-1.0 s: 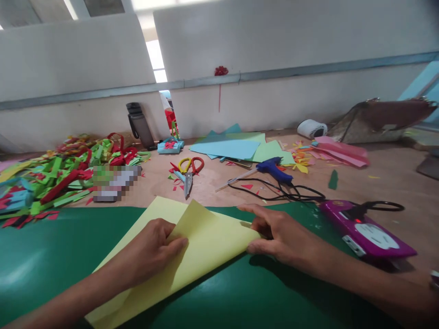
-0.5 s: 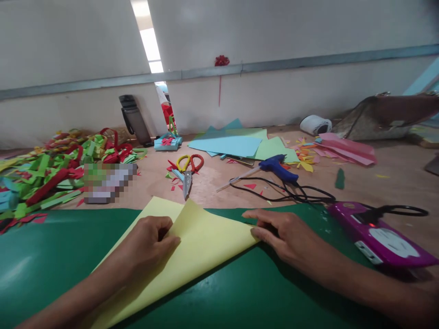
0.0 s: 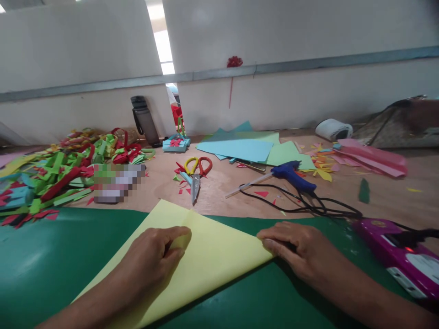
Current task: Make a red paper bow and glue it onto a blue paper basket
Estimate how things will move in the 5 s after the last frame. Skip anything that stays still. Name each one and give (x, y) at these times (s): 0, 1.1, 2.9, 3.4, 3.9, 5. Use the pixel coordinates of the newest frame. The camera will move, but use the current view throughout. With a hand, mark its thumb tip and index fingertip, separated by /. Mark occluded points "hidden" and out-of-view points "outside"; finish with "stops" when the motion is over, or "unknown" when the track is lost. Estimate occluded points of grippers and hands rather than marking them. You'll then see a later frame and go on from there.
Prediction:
left hand: (179, 250)/(186, 248) (178, 255)/(175, 269) unknown
right hand: (263, 238)/(256, 244) (266, 236)/(259, 235) outside/(245, 269) outside/(242, 268) outside/(241, 266) outside/(240, 265)

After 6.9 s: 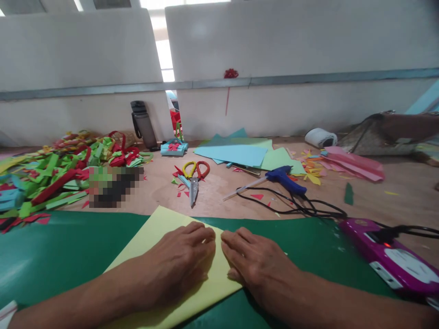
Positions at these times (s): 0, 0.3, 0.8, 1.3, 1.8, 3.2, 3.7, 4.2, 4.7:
yellow paper sheet: (189, 265) (186, 265) (183, 267) (183, 271) (179, 273) (176, 274) (175, 275) (170, 272) (176, 272)
left hand: (206, 268)/(213, 265) (210, 287)/(221, 246) (220, 281)/(220, 238) (230, 273)/(221, 232) (231, 274)/(219, 232) (188, 256)/(181, 221) outside/(243, 280) outside/(253, 266) (178, 227)/(174, 229)
right hand: (230, 268)/(223, 257) (228, 271)/(216, 244) (225, 300)/(217, 243) (229, 300)/(218, 243) (230, 294)/(219, 242) (279, 299)/(271, 250) (273, 301)/(267, 251) (254, 320)/(235, 253) (247, 317)/(231, 249)

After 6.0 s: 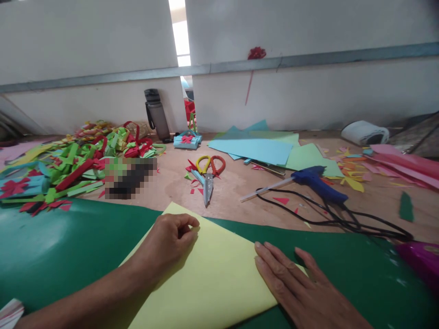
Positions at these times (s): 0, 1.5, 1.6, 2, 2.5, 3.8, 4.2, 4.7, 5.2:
yellow paper sheet: (199, 270) (208, 271) (208, 270) (210, 270) (210, 273) (207, 271) (209, 275) (181, 287) (185, 294)
right hand: (277, 316)/(251, 264) outside/(249, 284) outside/(251, 283) outside/(255, 286) (282, 328)/(256, 285) (279, 316)/(253, 280) outside/(249, 286) outside/(226, 275) outside/(264, 280)

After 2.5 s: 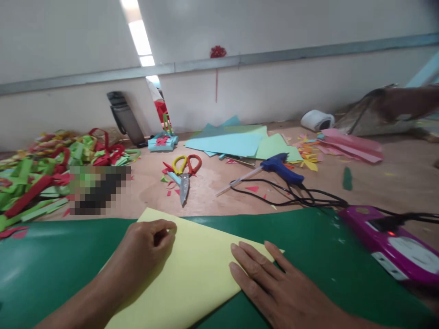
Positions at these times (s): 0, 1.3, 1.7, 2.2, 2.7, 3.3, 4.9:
yellow paper sheet: (185, 270) (182, 268) (182, 272) (153, 290) (153, 296) (149, 305) (177, 258)
right hand: (251, 302)/(228, 270) (249, 292)/(226, 266) (237, 326)/(220, 272) outside/(200, 267) outside/(234, 264) outside/(243, 270) (274, 268)/(269, 260)

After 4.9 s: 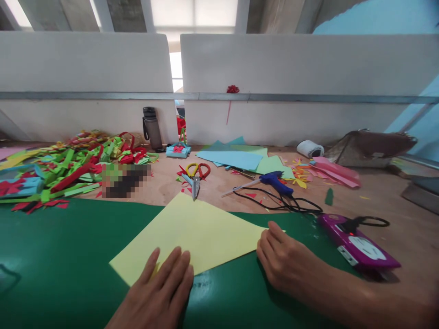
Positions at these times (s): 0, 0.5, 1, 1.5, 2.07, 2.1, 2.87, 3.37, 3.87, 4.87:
yellow paper sheet: (191, 235) (208, 225) (209, 228) (209, 223) (214, 227) (214, 228) (213, 216) (211, 217) (213, 266) (209, 234)
left hand: outside/(197, 271) outside/(214, 259) outside/(177, 280) (232, 297)/(229, 240) (208, 323)/(219, 248) (205, 324)/(216, 249) (213, 258)/(219, 230) (194, 182)/(199, 186) (205, 225)/(206, 227) (146, 301)/(180, 250)
right hand: (264, 249)/(261, 246) (235, 277)/(231, 248) (227, 278)/(225, 247) (227, 303)/(218, 254) (274, 257)/(269, 229) (275, 254)/(270, 230) (285, 214)/(263, 207) (292, 174)/(303, 137) (245, 254)/(232, 238) (250, 234)/(262, 246)

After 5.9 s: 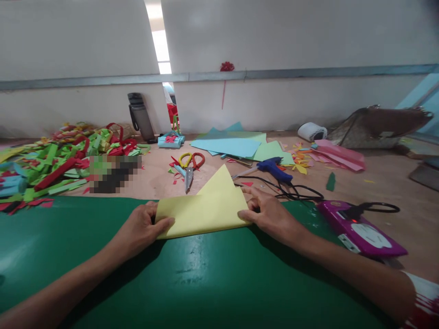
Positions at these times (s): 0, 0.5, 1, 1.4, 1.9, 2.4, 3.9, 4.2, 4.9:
left hand: (173, 219)/(168, 228) (172, 220)/(172, 224) (170, 221)/(169, 226) (170, 222)/(170, 223) (168, 223)/(168, 224) (170, 224)/(168, 224) (167, 222)/(161, 229) (165, 219)/(177, 202) (176, 230)/(210, 230)
right hand: (242, 214)/(235, 192) (239, 212)/(234, 190) (239, 211)/(234, 188) (239, 211)/(234, 188) (241, 216)/(234, 189) (242, 215)/(235, 186) (241, 211)/(235, 185) (242, 212)/(224, 200) (236, 228)/(204, 224)

